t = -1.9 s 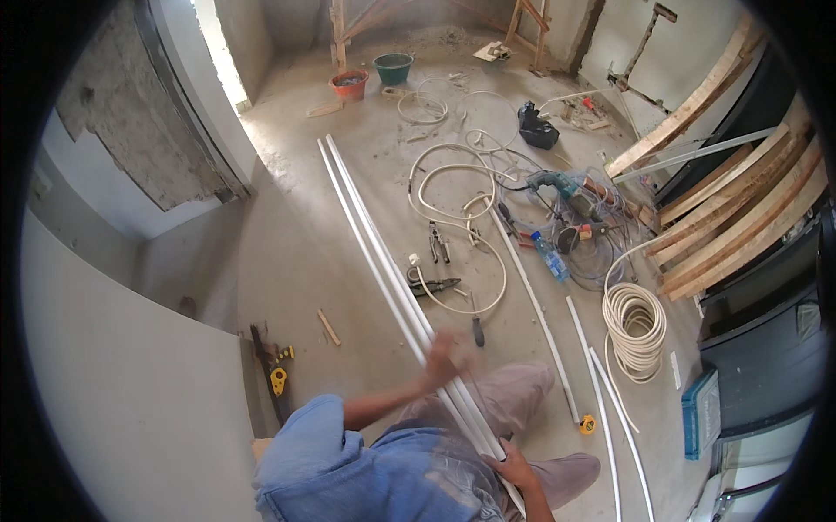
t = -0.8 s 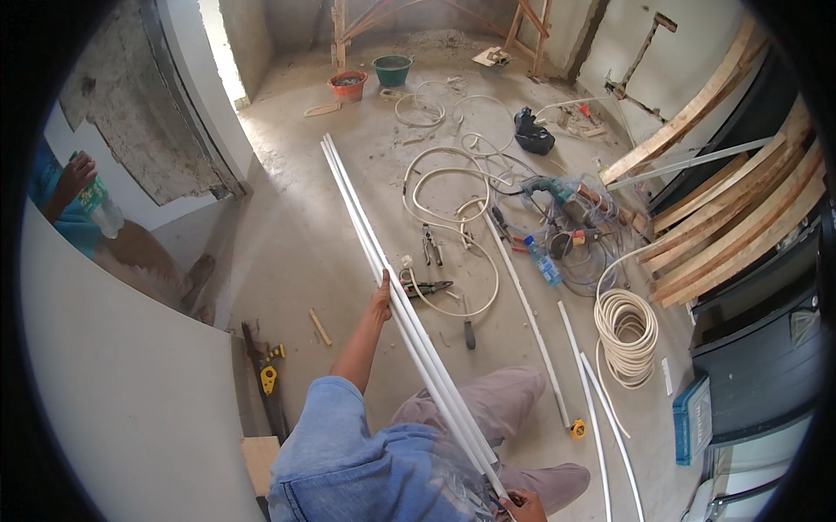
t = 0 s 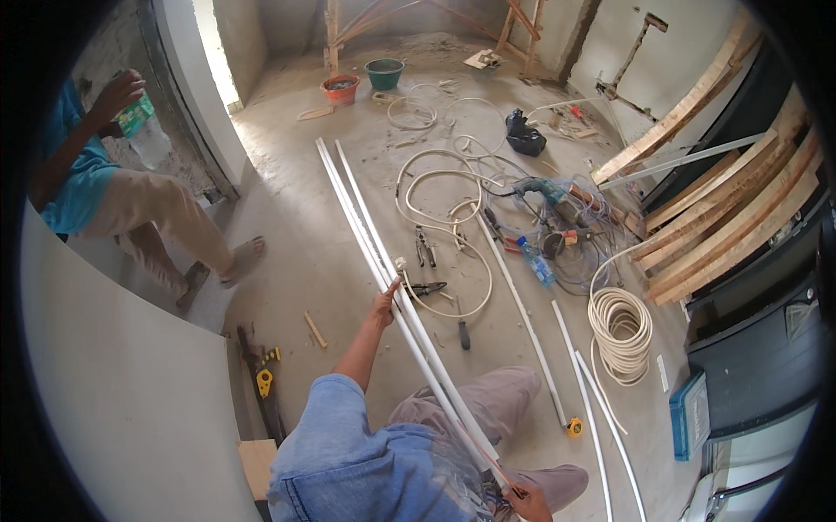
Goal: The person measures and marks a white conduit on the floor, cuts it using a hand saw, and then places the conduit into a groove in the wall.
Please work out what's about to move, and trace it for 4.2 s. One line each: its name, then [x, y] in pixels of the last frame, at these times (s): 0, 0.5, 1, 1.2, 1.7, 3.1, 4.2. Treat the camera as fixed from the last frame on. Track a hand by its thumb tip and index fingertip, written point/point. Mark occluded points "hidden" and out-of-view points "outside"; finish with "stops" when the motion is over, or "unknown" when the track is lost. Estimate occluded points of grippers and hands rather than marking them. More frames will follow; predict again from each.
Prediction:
orange hacksaw blade: [494, 466] [506, 435] [500, 426] [498, 422] [492, 413] [527, 417] [588, 463]
long white conduit: [413, 313] [427, 304] [424, 308] [423, 311] [453, 370] [503, 435] [544, 479]
pair of white conduits: [398, 313] [403, 308] [407, 311] [406, 314] [402, 320] [475, 360] [490, 370]
left hand: [398, 278]/[401, 284] [403, 281]/[409, 288] [406, 286]/[418, 291] [406, 289]/[417, 294] [398, 284]/[408, 291] [443, 296]/[433, 274] [529, 461]/[525, 455]
right hand: [507, 491]/[506, 488] [526, 473]/[528, 469] [513, 458]/[510, 454] [512, 458]/[510, 458] [513, 453]/[514, 447] [512, 459]/[523, 458] [545, 490]/[547, 486]

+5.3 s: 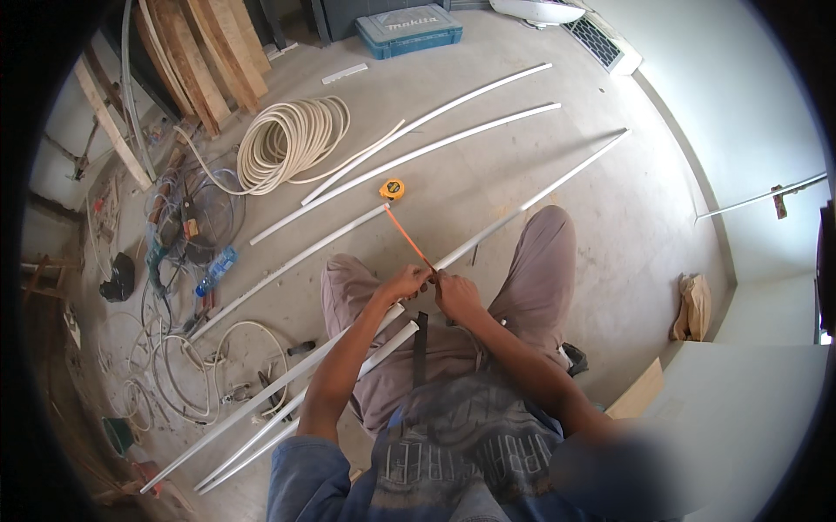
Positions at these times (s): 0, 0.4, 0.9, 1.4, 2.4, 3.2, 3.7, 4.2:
orange hacksaw blade: [410, 241] [435, 270] [436, 272] [498, 227] [430, 235] [392, 232] [383, 225] [354, 207]
long white conduit: [418, 279] [423, 282] [421, 285] [425, 282] [398, 279] [387, 277] stops
left hand: [430, 271]/[430, 281] [434, 272]/[435, 285] [435, 276]/[436, 289] [439, 275]/[435, 287] [416, 277]/[403, 275] [412, 268]/[403, 265] stops
right hand: [440, 283]/[440, 280] [471, 322]/[473, 320] [469, 319]/[470, 313] [553, 260]/[549, 252] [462, 288]/[457, 301] [427, 277]/[429, 275] [430, 272]/[430, 293] [421, 270]/[415, 298]

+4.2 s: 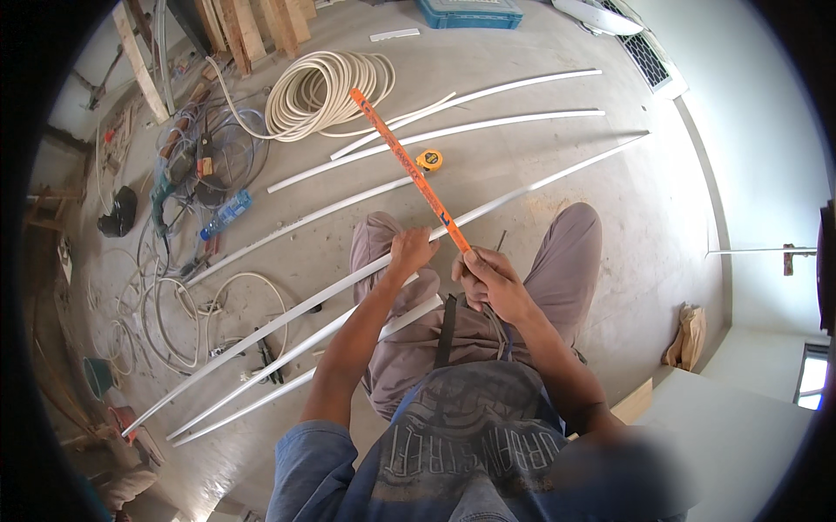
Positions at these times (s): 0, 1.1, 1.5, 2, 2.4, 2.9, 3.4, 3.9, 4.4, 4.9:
orange hacksaw blade: [411, 170] [477, 224] [445, 205] [422, 203] [420, 198] [433, 216] [448, 242] [450, 244] [434, 217] [426, 202]
right hand: [473, 250]/[458, 278] [475, 293]/[457, 304] [472, 256]/[463, 260] [446, 239]/[448, 243] [447, 242]/[448, 239] [462, 266]/[462, 258] [475, 291]/[476, 284] [483, 296]/[482, 285] [468, 263]/[466, 255] [456, 247]/[459, 241]

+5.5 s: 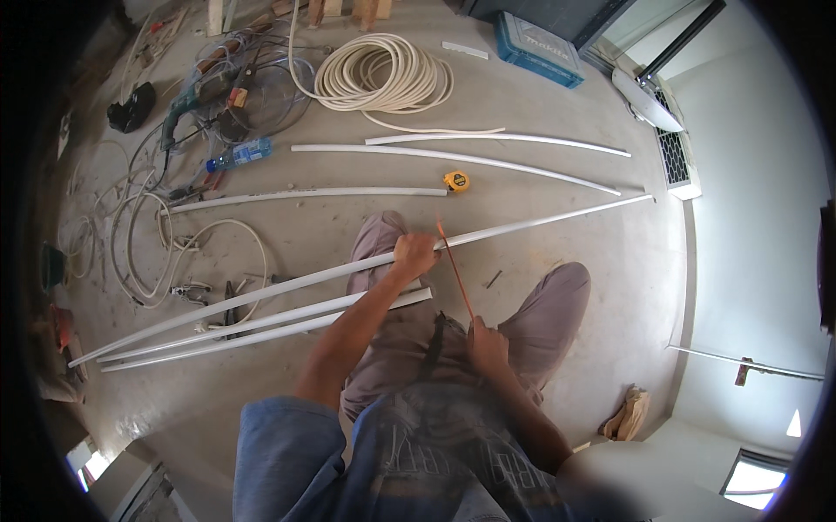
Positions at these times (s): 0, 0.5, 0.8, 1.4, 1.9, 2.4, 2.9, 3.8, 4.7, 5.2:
orange hacksaw blade: [456, 271] [424, 208] [449, 264] [437, 228] [430, 202] [435, 210] [457, 291] [430, 226] [435, 252] [440, 262]
long white conduit: [402, 253] [353, 260] [388, 247] [402, 248] [403, 244] [406, 246] [396, 247] stops
left hand: [439, 253]/[432, 247] [425, 244]/[424, 242] [427, 239]/[428, 231] [433, 245]/[426, 241] [433, 244]/[427, 239] [438, 246]/[428, 242] [428, 243]/[418, 237] [427, 242]/[421, 238] [420, 242]/[415, 237] [421, 238]/[415, 233]
right hand: [473, 330]/[476, 324] [435, 249]/[439, 243] [466, 320]/[469, 309] [452, 278]/[453, 270] [446, 262]/[449, 256] [447, 268]/[451, 260] [481, 338]/[484, 338] [444, 276]/[448, 266] [453, 310]/[457, 298] [456, 312]/[459, 302]

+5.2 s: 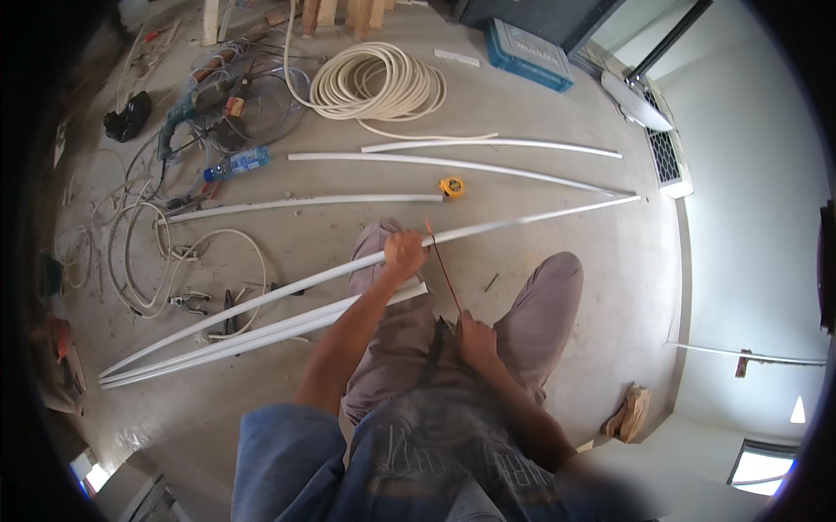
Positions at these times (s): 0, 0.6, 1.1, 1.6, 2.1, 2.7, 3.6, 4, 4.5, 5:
orange hacksaw blade: [444, 268] [438, 204] [433, 223] [437, 246] [430, 255] [436, 240] [434, 237] [436, 240] [442, 255] [441, 254]
long white conduit: [395, 252] [409, 249] [400, 253] [400, 250] [393, 247] [273, 299] [213, 340] [222, 351] [105, 227] [93, 68]
pair of white conduits: [261, 337] [261, 337] [261, 337] [261, 337] [261, 337] [261, 337] [209, 372] [218, 385] [80, 288] hidden
left hand: [425, 244]/[419, 239] [442, 248]/[433, 243] [434, 250]/[426, 244] [426, 247]/[418, 241] [419, 247]/[408, 241] [426, 250]/[417, 247] [227, 329]/[234, 340] [226, 323]/[233, 328] [205, 250]/[193, 251] unknown
right hand: [460, 316]/[463, 307] [448, 259]/[451, 254] [451, 276]/[453, 263] [455, 303]/[456, 295] [443, 306]/[447, 301] [456, 277]/[459, 267] [410, 312]/[395, 281] [470, 291]/[471, 274] [450, 257]/[449, 239] [394, 240]/[399, 221]

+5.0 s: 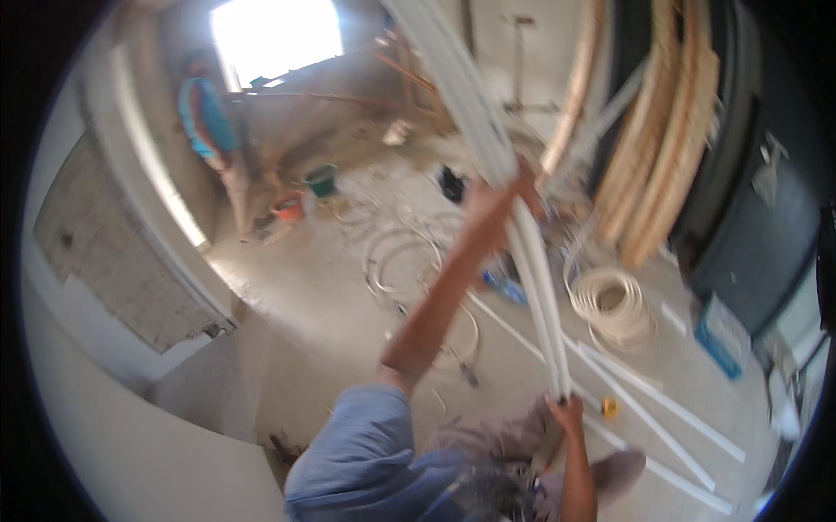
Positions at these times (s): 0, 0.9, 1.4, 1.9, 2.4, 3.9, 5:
orange hacksaw blade: [565, 433] [565, 431] [576, 426] [590, 420] stops
long white conduit: [503, 176] [523, 251] [488, 253] [665, 303] hidden hidden hidden
pair of white conduits: [487, 176] [519, 251] [490, 254] [674, 317] hidden hidden hidden
left hand: [527, 174]/[524, 177] [536, 301]/[528, 306] [503, 273]/[506, 273] [697, 257]/[701, 238] outside/[694, 517] [521, 425]/[525, 399] [525, 425]/[527, 402]
right hand: [548, 401]/[559, 393] [553, 426]/[560, 423] [546, 406]/[563, 391] [633, 409]/[653, 394] outside outside outside

